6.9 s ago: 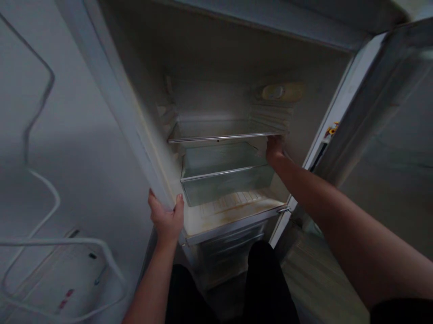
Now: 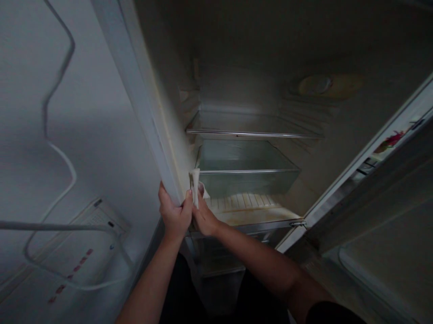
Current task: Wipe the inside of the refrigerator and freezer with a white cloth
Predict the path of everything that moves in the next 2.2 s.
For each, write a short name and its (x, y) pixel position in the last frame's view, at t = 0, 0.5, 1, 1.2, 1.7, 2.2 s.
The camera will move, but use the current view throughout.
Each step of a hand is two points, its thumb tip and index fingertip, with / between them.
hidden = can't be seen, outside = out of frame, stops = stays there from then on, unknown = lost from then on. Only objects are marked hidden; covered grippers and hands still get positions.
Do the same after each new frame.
white cloth: (197, 187) (262, 201) (270, 197) (270, 198) (269, 205) (268, 241)
left hand: (191, 193)/(164, 180) (192, 192)/(165, 180) (192, 192)/(167, 180) (192, 191)/(167, 180) (192, 192)/(166, 180) (252, 263)/(255, 244)
right hand: (191, 206)/(190, 187) (264, 207)/(262, 198) (275, 204)/(277, 197) (276, 203)/(279, 196) (276, 208)/(270, 203) (283, 228)/(264, 229)

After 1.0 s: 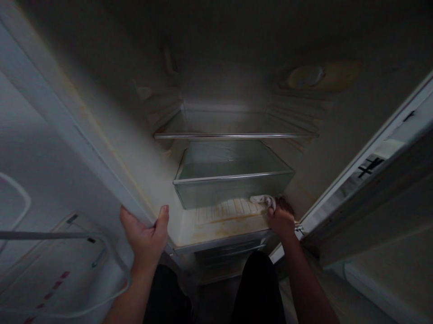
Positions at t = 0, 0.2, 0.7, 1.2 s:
white cloth: (265, 202) (264, 203) (262, 210) (260, 258)
left hand: (169, 206)/(136, 195) (169, 206)/(137, 195) (169, 207)/(135, 195) (241, 286)/(244, 264)
right hand: (269, 209)/(272, 201) (271, 207)/(274, 199) (270, 214)/(264, 208) (276, 241)/(256, 242)

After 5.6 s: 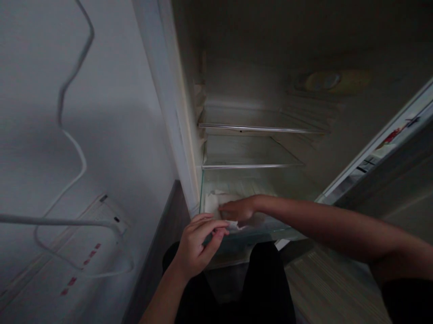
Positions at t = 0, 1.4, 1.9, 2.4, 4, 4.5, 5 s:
white cloth: (225, 207) (240, 194) (248, 197) (243, 203) hidden (303, 222) hidden
clear greenish plastic crisper drawer: (257, 207) (252, 204) (250, 205) (249, 204) (245, 203) (247, 204) (251, 204)
left hand: (223, 236)/(231, 227) (219, 231)/(229, 228) (218, 232)/(228, 229) (219, 230)/(229, 228) (218, 234)/(220, 218) (219, 235)/(222, 219) (213, 233)/(212, 213)
right hand: (232, 224)/(220, 213) (242, 213)/(236, 197) (248, 222)/(238, 197) (243, 235)/(239, 200) unknown

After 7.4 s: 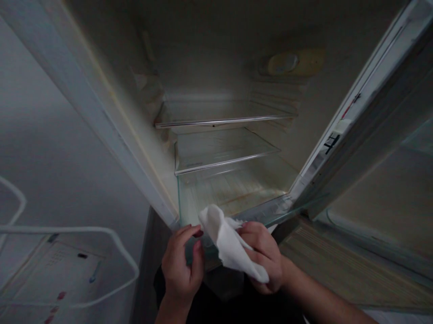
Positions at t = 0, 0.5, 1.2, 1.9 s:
white cloth: (229, 241) (249, 212) (262, 174) (204, 185)
clear greenish plastic crisper drawer: (233, 200) (231, 181) (225, 162) (227, 161)
left hand: (196, 244)/(199, 232) (229, 221)/(233, 205) (231, 197)/(224, 182) (179, 208)/(177, 198)
right hand: (242, 276)/(225, 259) (258, 227)/(251, 211) (264, 170)/(259, 169) (211, 194)/(195, 187)

